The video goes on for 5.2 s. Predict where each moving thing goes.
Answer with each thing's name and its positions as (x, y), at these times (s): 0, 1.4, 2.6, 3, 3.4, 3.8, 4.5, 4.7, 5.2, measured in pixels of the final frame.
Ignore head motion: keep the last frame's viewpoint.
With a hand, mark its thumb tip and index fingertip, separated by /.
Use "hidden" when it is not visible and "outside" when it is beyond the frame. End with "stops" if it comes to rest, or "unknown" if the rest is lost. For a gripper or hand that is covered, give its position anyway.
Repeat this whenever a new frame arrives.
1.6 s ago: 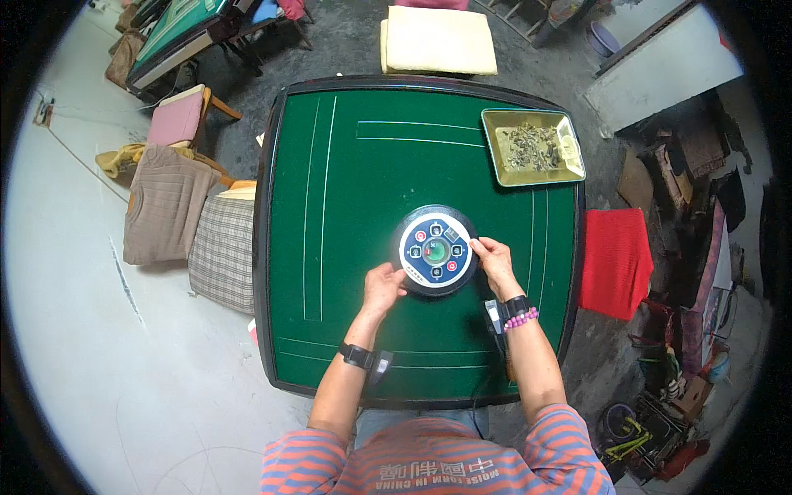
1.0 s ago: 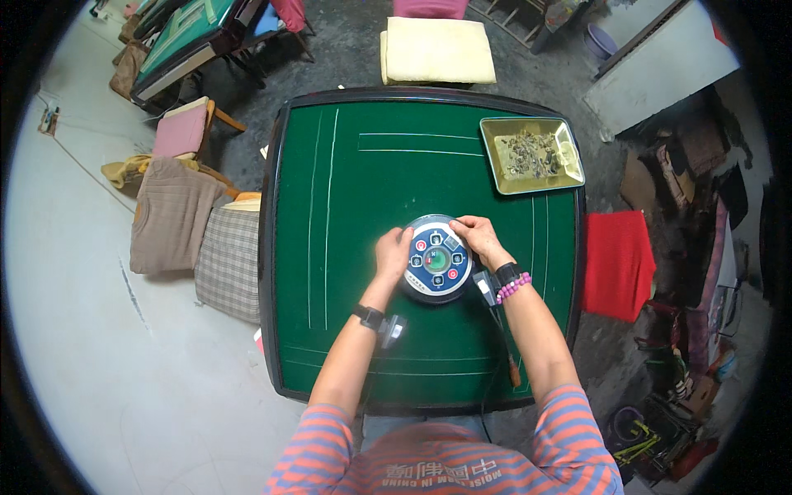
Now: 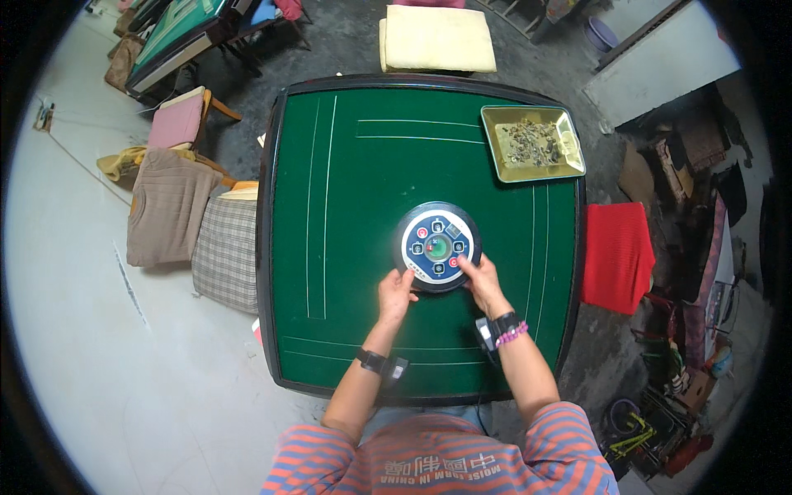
round blue and white control panel with dark rim: (438, 247) (436, 244) (435, 242) (440, 243) (462, 247) (482, 233) (484, 234) (486, 237) (490, 239)
left hand: (414, 272)/(415, 272) (398, 253)/(401, 261) (392, 238)/(396, 237) (397, 240)/(406, 237) (426, 264)/(421, 249) (437, 263)/(430, 253) (441, 266)/(433, 261) stops
right hand: (460, 256)/(457, 253) (472, 237)/(471, 236) (472, 240)/(466, 244) (481, 241)/(473, 243) (505, 245)/(495, 242) (528, 242)/(514, 239) (524, 241)/(514, 242) (529, 242)/(518, 243) (530, 242)/(523, 244)

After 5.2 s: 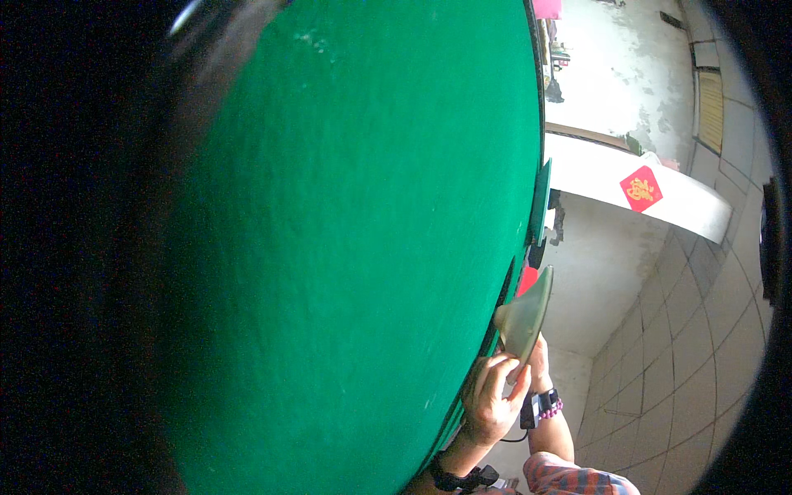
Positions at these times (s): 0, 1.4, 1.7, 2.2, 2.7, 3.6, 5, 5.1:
round blue and white control panel with dark rim: (536, 318) (537, 322) (539, 328) (535, 336) (524, 339) (521, 358) (504, 358) (504, 359)
left hand: (525, 365)/(517, 358) (528, 375)/(519, 370) (529, 381)/(519, 379) (521, 389)/(510, 390) (517, 406)/(500, 409) (515, 422)/(496, 429) (489, 407)/(481, 392) (485, 407)/(476, 391)
right hand: (535, 317)/(513, 313) (541, 316)/(520, 310) (542, 316)/(520, 310) (543, 314)/(527, 307) (538, 312)/(528, 301) (538, 313)/(529, 303) (525, 310)/(514, 310) (523, 309)/(512, 309)

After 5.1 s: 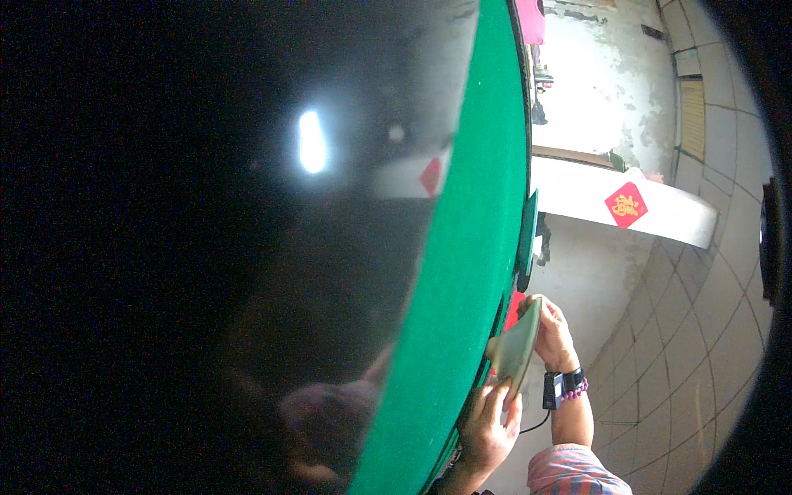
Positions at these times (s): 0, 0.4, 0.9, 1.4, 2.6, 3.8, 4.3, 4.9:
round blue and white control panel with dark rim: (527, 346) (518, 337) (499, 309) (477, 298) (473, 300) (506, 301) (510, 295) (508, 285)
left hand: (517, 395)/(508, 378) (507, 382)/(498, 357) (498, 321)/(484, 307) (459, 292)/(446, 280) (458, 287)/(446, 292) (501, 292)/(487, 281) (507, 281)/(491, 267) (538, 306)/(520, 297)
right hand: (538, 299)/(527, 301) (531, 286)/(520, 286) (509, 297)/(500, 294) (493, 306)/(485, 309) (489, 308)/(479, 306) (517, 308)/(508, 299) (523, 307)/(511, 295) (522, 300)/(511, 289)

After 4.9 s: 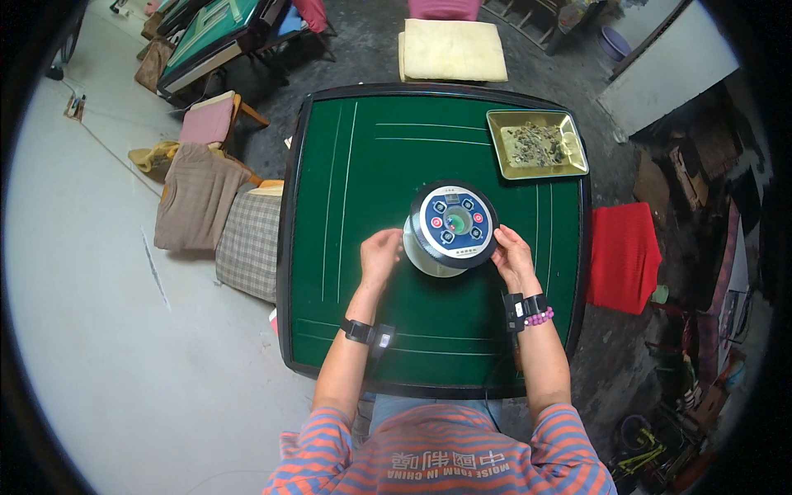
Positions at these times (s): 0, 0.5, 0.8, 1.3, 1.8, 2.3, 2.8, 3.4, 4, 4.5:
round blue and white control panel with dark rim: (455, 224) (452, 226) (448, 231) (446, 233) (454, 230) (480, 224) (487, 220) (484, 222) (481, 220) (523, 219)
left hand: (397, 234)/(401, 232) (439, 234)/(434, 220) (433, 233)/(435, 223) (429, 233)/(437, 226) (436, 237)/(434, 226) (453, 239)/(452, 224) (475, 237)/(476, 230) (473, 241)/(469, 236) (472, 238)/(467, 232) (431, 248)/(431, 229)
right hand: (497, 229)/(496, 223) (494, 232)/(493, 226) (491, 237)/(491, 230) (491, 241)/(492, 234) (496, 242)/(493, 236) (503, 249)/(501, 250) (502, 258)/(496, 250) (499, 270)/(494, 257) (496, 265)/(491, 255) (554, 251)/(552, 247)

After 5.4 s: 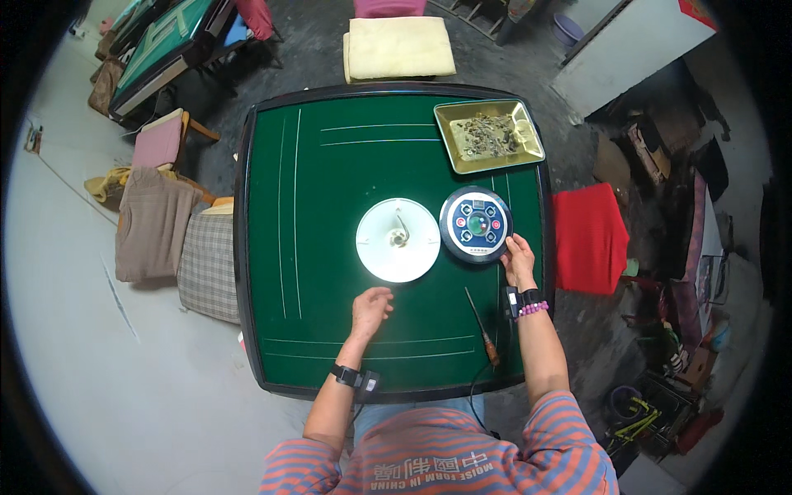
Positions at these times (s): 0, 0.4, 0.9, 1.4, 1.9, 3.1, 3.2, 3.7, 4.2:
wooden-handled screwdriver: (484, 332) (484, 332) (484, 332) (484, 332) (480, 329) (431, 291) (430, 283) (417, 252) (410, 249)
left hand: (382, 296)/(388, 292) (383, 301)/(388, 298) (387, 293)/(392, 290) (392, 274)/(396, 277) (396, 273)/(399, 274) (402, 275)/(416, 279) (410, 271)/(424, 274) (422, 255)/(435, 259) (421, 251)/(433, 256)
right hand: (508, 237)/(508, 232) (505, 238)/(505, 230) (509, 234)/(509, 228) (485, 311)/(491, 298) (483, 339)/(487, 331) (453, 325)/(464, 305) (452, 315)/(464, 295) (442, 278)/(454, 265) (438, 273)/(449, 260)

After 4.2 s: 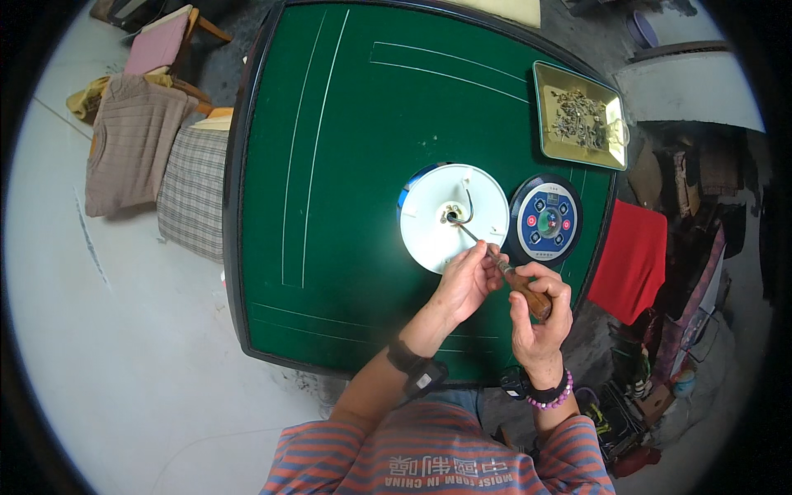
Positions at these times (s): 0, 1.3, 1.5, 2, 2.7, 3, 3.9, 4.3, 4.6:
wooden-handled screwdriver: (506, 271) (460, 260) (444, 256) (391, 244) (365, 285) (378, 282) (378, 272) (378, 267) (379, 264)
left hand: (480, 240)/(494, 250) (479, 237)/(493, 246) (476, 236)/(491, 244) (471, 233)/(487, 237) (478, 233)/(488, 234) (481, 232)/(493, 233) (482, 232)/(495, 232) (480, 231)/(494, 227) (480, 231)/(495, 224)
right hand: (511, 292)/(534, 285) (509, 287)/(531, 279) (507, 282)/(528, 271) (501, 270)/(518, 263) (512, 277)/(511, 258) (514, 276)/(525, 264) (516, 274)/(525, 258) (520, 277)/(519, 250) (521, 279)/(518, 249)

